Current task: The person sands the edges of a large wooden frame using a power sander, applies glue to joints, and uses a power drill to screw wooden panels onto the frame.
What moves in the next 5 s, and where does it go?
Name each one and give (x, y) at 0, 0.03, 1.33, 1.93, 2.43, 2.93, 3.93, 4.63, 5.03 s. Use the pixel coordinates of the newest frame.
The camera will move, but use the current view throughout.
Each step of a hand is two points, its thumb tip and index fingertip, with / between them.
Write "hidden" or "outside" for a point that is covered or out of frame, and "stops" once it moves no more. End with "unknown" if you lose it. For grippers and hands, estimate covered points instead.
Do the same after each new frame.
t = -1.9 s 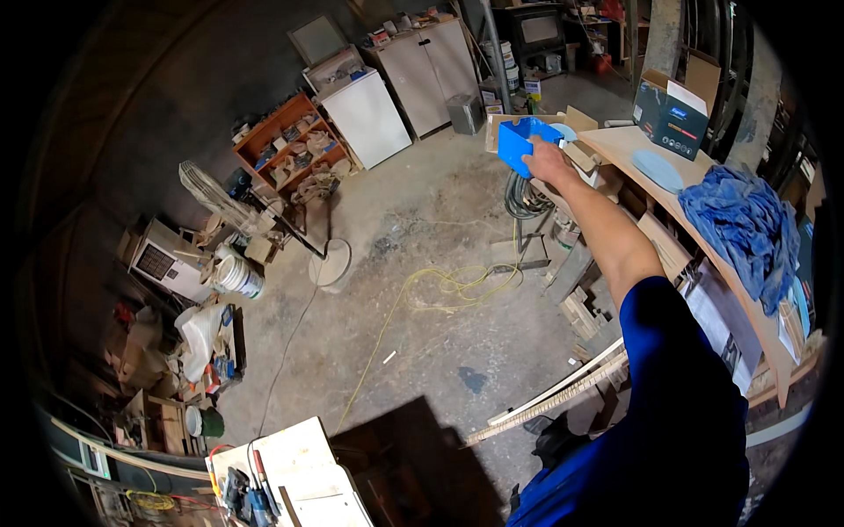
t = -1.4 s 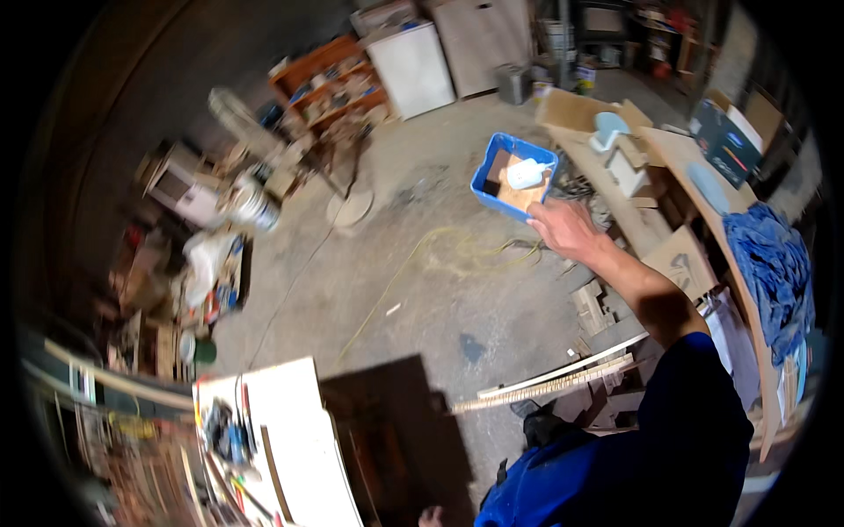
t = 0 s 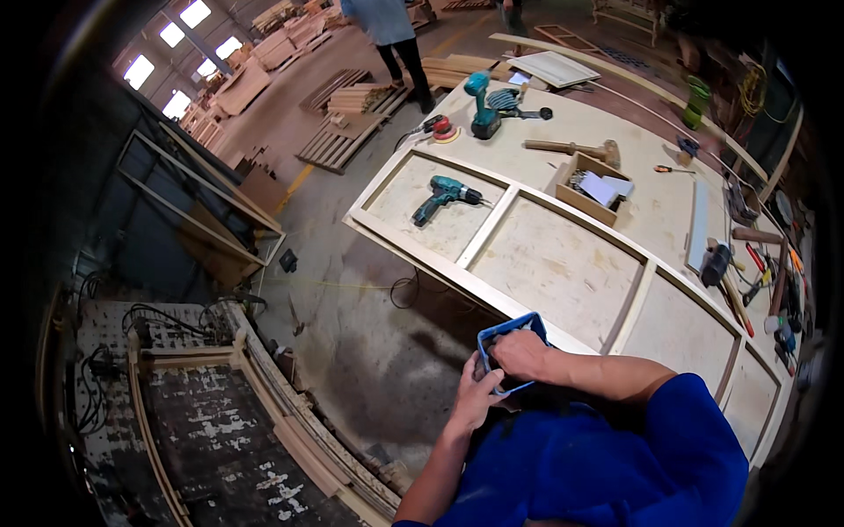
blue plastic bin: (512, 350) (505, 344) (404, 186) stops
left hand: (499, 370)/(482, 352) (493, 364)/(478, 347) (408, 198)/(414, 200) (401, 173)/(407, 172) (405, 177)/(411, 166) stops
right hand: (502, 362)/(505, 358) (497, 357)/(500, 353) (394, 169)/(399, 173) (405, 164)/(407, 167) stops

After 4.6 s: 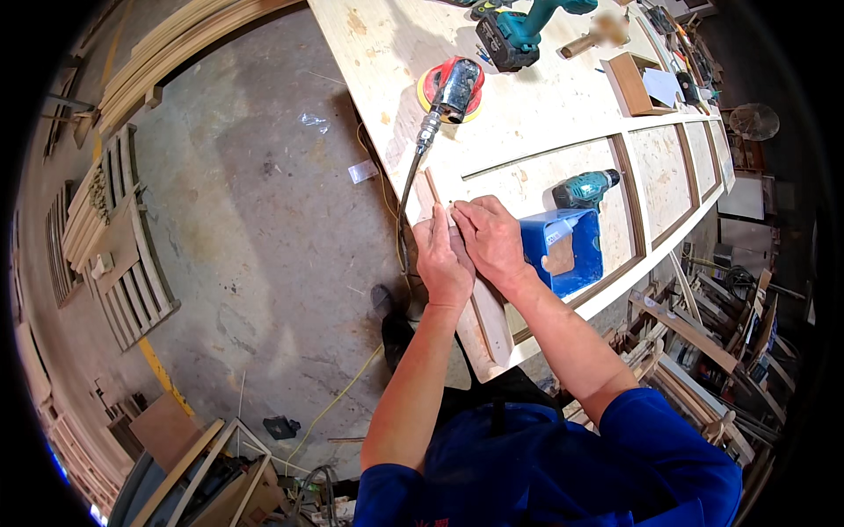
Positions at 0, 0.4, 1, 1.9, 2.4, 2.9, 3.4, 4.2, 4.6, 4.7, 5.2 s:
left hand: (455, 232)/(435, 201) (455, 232)/(436, 201) (454, 205)/(436, 210) (445, 206)/(434, 215) (442, 205)/(432, 213) (445, 213)/(429, 211) (449, 240)/(429, 230) (464, 292)/(462, 301) (472, 328)/(471, 315) stops
right hand: (460, 214)/(459, 206) (459, 216)/(459, 206) (477, 235)/(480, 207) (459, 250)/(478, 212) (458, 250)/(476, 212) (473, 282)/(482, 248) (558, 259)/(559, 260) (540, 245)/(543, 245) (533, 318)/(531, 314) (512, 330)/(512, 325) (496, 334)/(496, 329)

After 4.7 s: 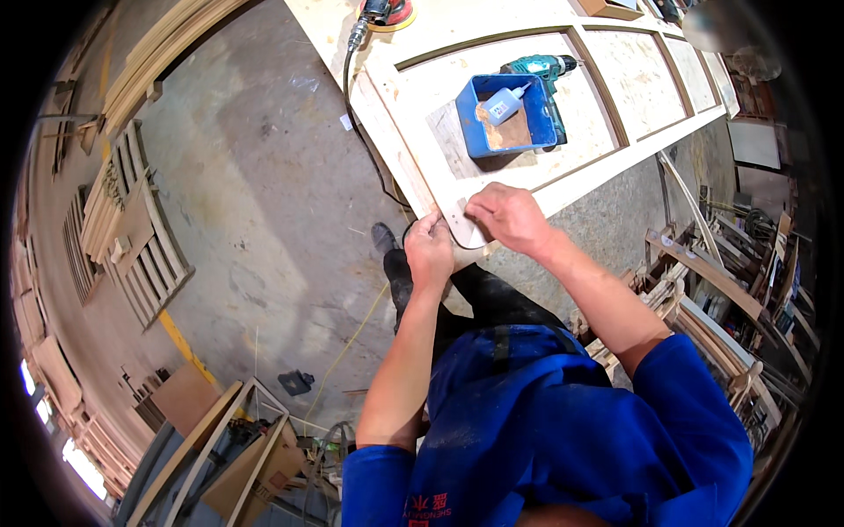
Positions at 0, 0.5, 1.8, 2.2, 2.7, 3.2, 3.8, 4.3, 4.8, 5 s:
small white glue bottle: (502, 105) (502, 105) (502, 105) (502, 105) (502, 105) (502, 105) (502, 105) (492, 101) (546, 171) (525, 232)
left hand: (440, 221)/(439, 211) (441, 218)/(437, 209) (439, 218)/(438, 209) (444, 213)/(437, 209) (444, 211)/(434, 218) (442, 213)/(435, 217) (442, 216)/(436, 222) (453, 203)/(449, 209) (446, 218)/(451, 224) (445, 219)/(450, 232)
right hand: (472, 208)/(474, 206) (461, 220)/(459, 213) (457, 219)/(459, 214) (466, 218)/(464, 209) (508, 194)/(504, 187) (550, 106)/(561, 89) (499, 111)/(509, 89) (494, 103)/(499, 91) (543, 172)/(563, 146) (526, 226)/(532, 191)

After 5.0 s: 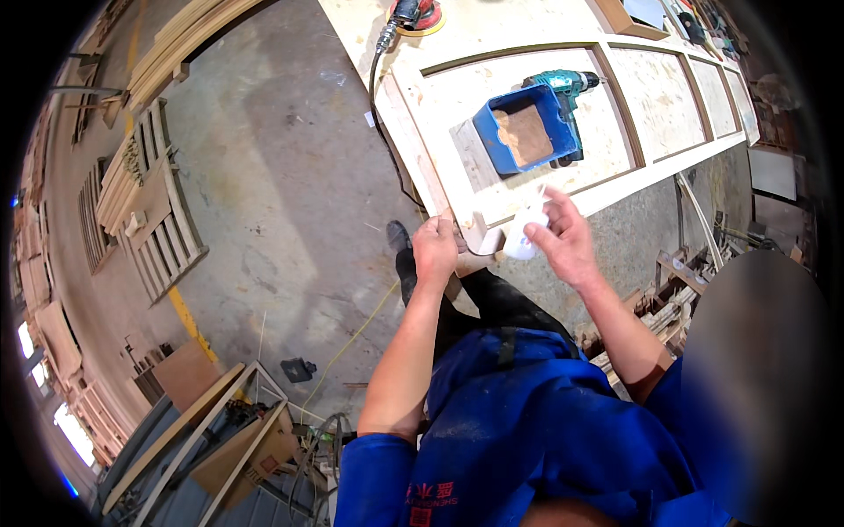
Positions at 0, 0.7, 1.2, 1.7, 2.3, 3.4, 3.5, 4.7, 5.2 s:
small white glue bottle: (527, 231) (514, 243) (499, 243) (496, 240) (494, 238) (465, 236) (455, 237) (605, 251) (667, 257)
left hand: (454, 215)/(458, 227) (469, 219)/(458, 220) (448, 213)/(456, 225) (450, 214)/(455, 223) (449, 214)/(452, 220) (445, 245)/(430, 219) (446, 245)/(436, 225) (595, 252)/(593, 240) (642, 260)/(661, 235)
right hand: (530, 225)/(538, 192) (506, 243)/(505, 228) (495, 251)/(497, 248) (492, 246)/(499, 246) (491, 245)/(497, 246) (464, 251)/(460, 238) (453, 252)/(445, 238) (627, 245)/(618, 239) (683, 262)/(681, 262)

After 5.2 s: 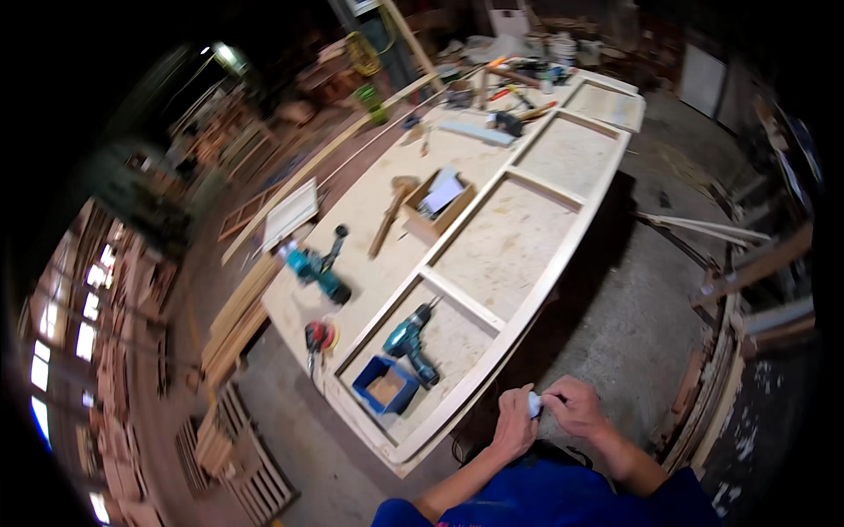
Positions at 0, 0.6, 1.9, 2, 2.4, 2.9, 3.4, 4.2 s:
small white glue bottle: (533, 403) (512, 365) (476, 315) (477, 316) (481, 318) (470, 321) (480, 328) (529, 197)
left hand: (535, 411)/(530, 384) (526, 372)/(518, 352) (484, 304)/(475, 303) (484, 304)/(474, 303) (487, 305)/(473, 302) (478, 309)/(466, 311) (487, 318)/(483, 323) (533, 194)/(527, 192)
right hand: (545, 398)/(547, 397) (516, 359)/(517, 356) (586, 440)/(587, 440) (585, 439)/(585, 440) (580, 439)/(582, 443) (581, 434)/(579, 437) (628, 401)/(627, 406) (593, 172)/(594, 177)

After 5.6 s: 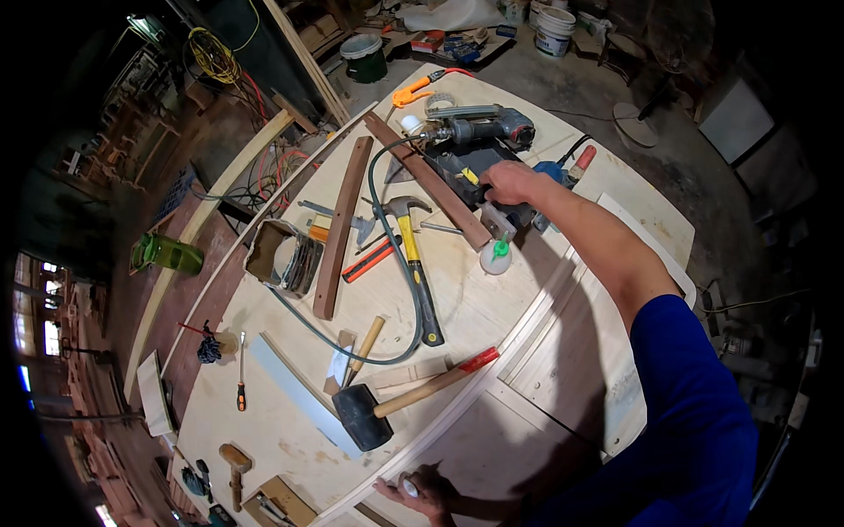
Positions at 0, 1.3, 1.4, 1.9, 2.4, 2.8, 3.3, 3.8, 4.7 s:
small white glue bottle: (410, 487) (417, 487) (419, 486) (428, 477) (429, 465) (438, 486) outside outside outside
black plastic tool case: (472, 174) (467, 196) (448, 186) (458, 171) (450, 185) (450, 185) hidden hidden hidden
left hand: (414, 479)/(402, 475) (418, 476)/(409, 473) (421, 476)/(411, 473) (432, 468)/(417, 466) (430, 461)/(415, 461) (441, 489)/(426, 484) outside outside outside
right hand: (490, 197)/(486, 186) (505, 195)/(512, 183) (489, 192)/(497, 180) (477, 159)/(468, 143) (436, 372)/(439, 369) (438, 508)/(433, 501) outside outside unknown

